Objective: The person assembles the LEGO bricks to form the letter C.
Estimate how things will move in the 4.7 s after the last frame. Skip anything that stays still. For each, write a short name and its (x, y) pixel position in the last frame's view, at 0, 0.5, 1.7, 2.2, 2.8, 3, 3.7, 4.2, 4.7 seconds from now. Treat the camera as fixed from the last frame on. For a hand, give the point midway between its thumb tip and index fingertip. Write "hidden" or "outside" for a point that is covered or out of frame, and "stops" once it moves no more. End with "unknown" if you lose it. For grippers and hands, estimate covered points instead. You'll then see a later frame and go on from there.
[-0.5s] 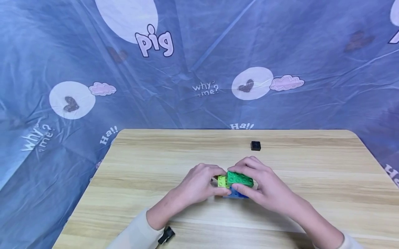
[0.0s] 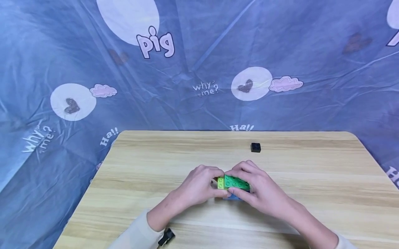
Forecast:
black 2x2 LEGO brick: (256, 147) (256, 147) (256, 147) (256, 147) (257, 146) (256, 147) (255, 160) (260, 182) (256, 182)
lime, orange and blue LEGO assembly: (231, 192) (231, 194) (232, 193) (234, 192) (235, 192) (235, 192) (235, 192) (239, 194) (238, 194)
left hand: (232, 192) (234, 191) (235, 190) (234, 191) (234, 192) (235, 192) (237, 190) (244, 182) (243, 184)
right hand: (231, 186) (230, 185) (231, 187) (263, 149) (260, 146) (261, 147) (260, 159) (263, 182) (259, 182)

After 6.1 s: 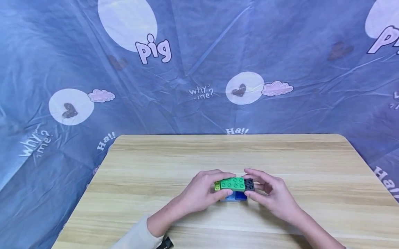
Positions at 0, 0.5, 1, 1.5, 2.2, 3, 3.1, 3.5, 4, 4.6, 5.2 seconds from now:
green 2x4 LEGO brick: (233, 184) (234, 184) (235, 185) (234, 185) (235, 184) (235, 183) (235, 184) (234, 184) (233, 185) (231, 172) hidden
black 2x2 LEGO brick: (249, 185) (247, 186) (248, 187) (248, 187) (248, 187) (248, 186) (248, 186) (248, 186) (248, 188) (243, 179) hidden
left hand: (239, 186) (240, 185) (242, 186) (241, 185) (241, 185) (242, 185) (242, 185) (242, 185) (242, 185) (225, 179) unknown

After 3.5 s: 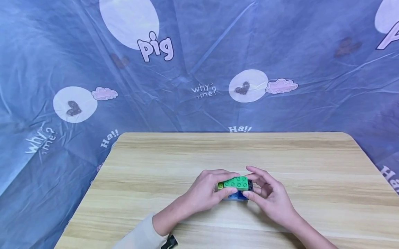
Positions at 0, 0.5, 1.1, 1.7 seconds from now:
green 2x4 LEGO brick: (236, 183) (236, 184) (233, 171) hidden
black 2x2 LEGO brick: (250, 185) (250, 187) (245, 178) hidden
left hand: (244, 184) (244, 184) (227, 178) unknown

